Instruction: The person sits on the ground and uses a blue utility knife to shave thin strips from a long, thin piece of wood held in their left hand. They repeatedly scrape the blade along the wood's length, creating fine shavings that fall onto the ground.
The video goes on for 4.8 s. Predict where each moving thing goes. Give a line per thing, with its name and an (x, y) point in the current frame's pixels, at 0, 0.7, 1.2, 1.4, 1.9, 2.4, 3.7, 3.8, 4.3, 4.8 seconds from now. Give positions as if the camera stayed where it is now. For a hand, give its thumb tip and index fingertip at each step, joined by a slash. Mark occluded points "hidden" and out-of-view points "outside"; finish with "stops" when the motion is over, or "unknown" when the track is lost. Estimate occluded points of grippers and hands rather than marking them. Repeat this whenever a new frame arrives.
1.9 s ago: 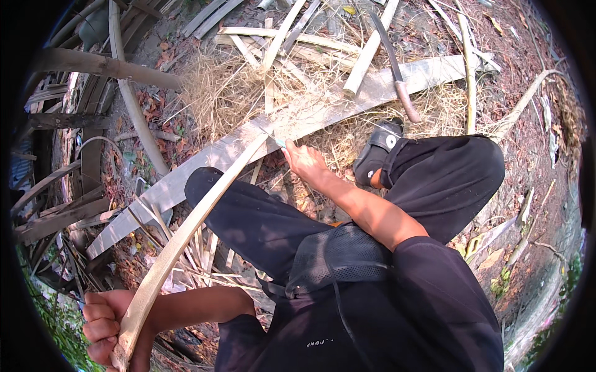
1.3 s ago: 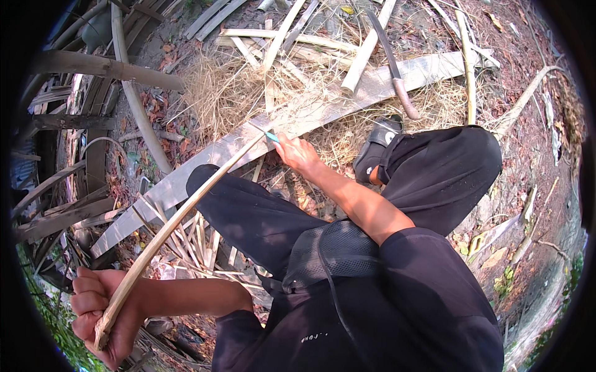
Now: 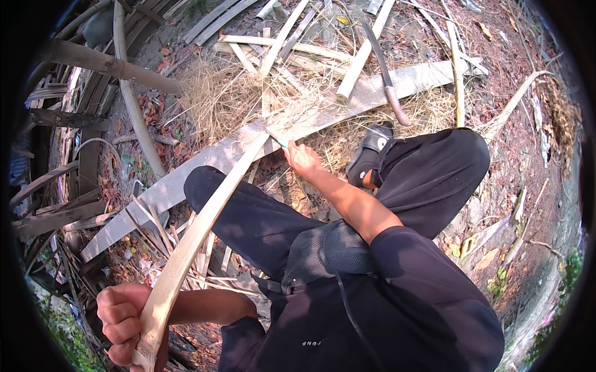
long thin wooden strip: (197, 232) (157, 250) (180, 259) (173, 262) (174, 252) (168, 250) (169, 237) (171, 237) (167, 241) (182, 243)
blue utility knife: (280, 142) (210, 197) (235, 225) (275, 160) (219, 217) (280, 151) (287, 156) (278, 154) (290, 157) (233, 208)
left hand: (143, 369)/(135, 338) (103, 350)/(113, 325) outside/(139, 343) outside/(129, 340) outside/(127, 334) (118, 359)/(116, 327) (108, 352)/(123, 329) (109, 352)/(123, 331) (106, 349)/(123, 332) outside/(138, 339)
right hand: (285, 151)/(293, 146) (227, 215)/(236, 206) (251, 231)/(261, 219) (282, 170)/(293, 169) (246, 240)/(251, 227) (288, 162)/(298, 159) (293, 166)/(307, 175) (287, 163)/(299, 172) (295, 169)/(309, 172) (257, 211)/(277, 212)

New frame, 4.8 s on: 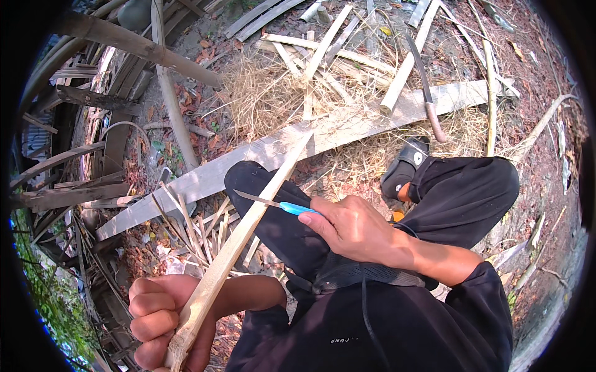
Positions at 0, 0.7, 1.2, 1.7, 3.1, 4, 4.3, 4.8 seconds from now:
long thin wooden strip: (238, 238) (241, 234) (214, 266) (260, 283) (220, 220) (217, 205) (223, 208) (228, 213)
blue utility knife: (286, 206) (323, 167) (265, 213) (325, 209) (273, 179) (295, 157) (295, 160) (285, 160)
left hand: (163, 371)/(172, 336) (158, 371)/(150, 352) outside/(160, 340) outside/(189, 336) (79, 305)/(120, 297) (86, 298)/(86, 259) (84, 318)/(111, 285) (93, 331)/(136, 309)
right hand: (311, 213)/(328, 216) (334, 176)/(344, 183) (292, 244)/(306, 236) (343, 235)/(358, 232) (292, 202)/(308, 209) (307, 171)/(316, 178) (305, 175)/(314, 180) (298, 174)/(305, 177)

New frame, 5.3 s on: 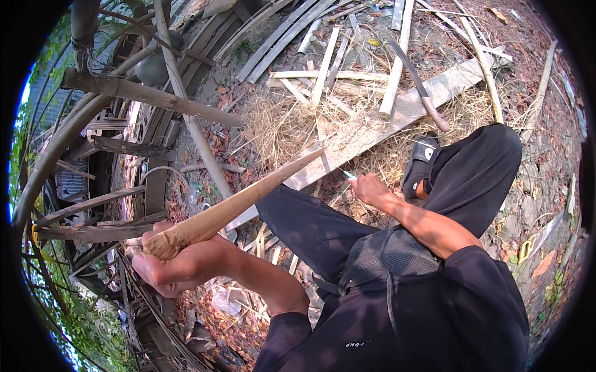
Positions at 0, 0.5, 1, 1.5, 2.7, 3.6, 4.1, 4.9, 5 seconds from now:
long thin wooden strip: (237, 203) (236, 209) (238, 206) (237, 210) (247, 200) (221, 216) (214, 221) (231, 209) (229, 212)
blue utility knife: (347, 174) (324, 170) (329, 171) (309, 172) (335, 163) (232, 222) (244, 214) (291, 187) (284, 193)
left hand: (130, 260)/(142, 239) (134, 274)/(160, 259) (131, 274)/(163, 270) (135, 280)/(163, 275) (131, 268)/(162, 266) (136, 271)/(161, 266) (146, 267)/(178, 258) (144, 273)/(177, 253) (141, 272)/(174, 253)
right hand: (343, 173)/(353, 181) (332, 180)/(337, 179) (334, 174)/(340, 178) (323, 177)/(328, 177) (337, 167)/(345, 168) (256, 238)/(266, 233) (260, 241)/(283, 235) (309, 204)/(320, 204) (304, 207)/(316, 208)

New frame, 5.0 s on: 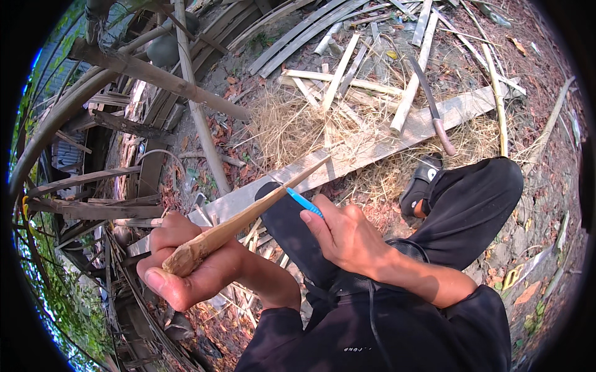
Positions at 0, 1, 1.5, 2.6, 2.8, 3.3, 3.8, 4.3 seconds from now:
long thin wooden strip: (246, 218) (249, 216) (244, 204) (237, 194) (238, 194) (234, 203) (243, 209) (242, 209)
blue utility knife: (295, 196) (328, 181) (349, 169) (337, 163) (332, 161) (333, 165) (338, 161) (340, 165)
left hand: (144, 278)/(180, 255) (145, 273)/(171, 263) (128, 260)/(158, 255) (122, 240)/(128, 232) (123, 239)/(131, 232) (129, 255)/(145, 247) (139, 271)/(158, 266) (138, 268)/(156, 265)
right hand: (314, 214)/(325, 215) (337, 194)/(344, 194) (345, 175)/(352, 180) (337, 170)/(344, 171) (335, 169)/(343, 170) (334, 169)/(342, 172) (338, 166)/(346, 170) (340, 168)/(347, 174)

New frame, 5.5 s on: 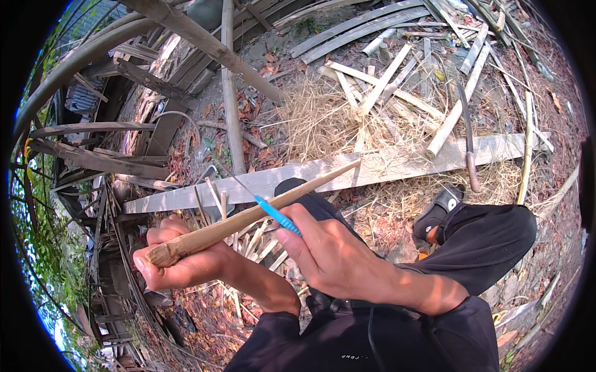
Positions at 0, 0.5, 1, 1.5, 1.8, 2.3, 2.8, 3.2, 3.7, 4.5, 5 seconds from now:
long thin wooden strip: (253, 214) (260, 230) (267, 194) (304, 178) (324, 179) (331, 184) (320, 180) (306, 172) (295, 186) (276, 174) (284, 183)
blue utility knife: (265, 206) (288, 228) (275, 191) (382, 171) (290, 164) (329, 195) (365, 182) (375, 189) (326, 180) (332, 172) (337, 179)
left hand: (135, 261)/(163, 255) (150, 254)/(187, 253) (146, 182)/(180, 180) (163, 140)/(208, 155) (169, 143)/(214, 156) (161, 155)/(213, 175) (148, 161)/(202, 165) (140, 169)/(182, 162) (132, 193)/(171, 191) (124, 180)/(135, 159) (126, 198)/(155, 187)
right hand: (288, 233)/(293, 221) (301, 252)/(316, 247) (290, 227)/(310, 224) (385, 195)/(386, 199) (323, 225)/(341, 221) (350, 227)/(363, 223) (366, 197)/(374, 200) (366, 199)/(372, 204) (336, 201)/(344, 197) (347, 188)/(352, 190) (343, 194)/(350, 197)

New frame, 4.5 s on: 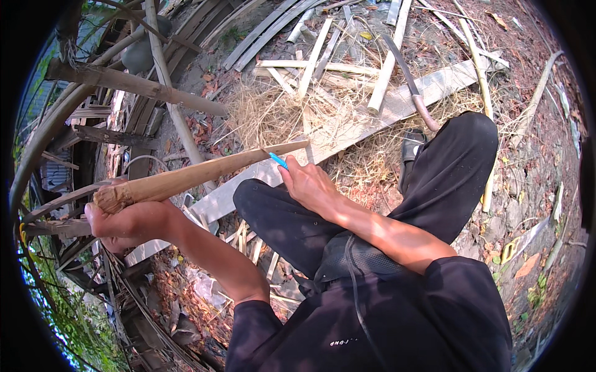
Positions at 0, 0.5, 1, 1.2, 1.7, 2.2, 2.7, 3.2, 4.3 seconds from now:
long thin wooden strip: (201, 173) (204, 178) (203, 179) (204, 180) (211, 173) (208, 177) (209, 180) (219, 172) (186, 184)
blue utility knife: (276, 158) (274, 162) (311, 140) (290, 160) (305, 154) (308, 151) (310, 144) (319, 147) (211, 155)
left hand: (91, 210)/(97, 195) (93, 222)/(112, 209) (96, 230)/(116, 217) (94, 231)/(110, 213) (89, 233)/(100, 204) (84, 237)/(89, 204) (89, 232)/(111, 224) (91, 222)/(117, 225) (92, 224)/(112, 220)
right hand: (294, 168)/(302, 169) (282, 173)/(294, 175) (312, 151)/(321, 156) (304, 167)/(312, 172) (311, 156)/(320, 164) (315, 158)/(324, 159) (314, 149)/(322, 155) (321, 152)/(328, 152) (233, 170)/(248, 166)

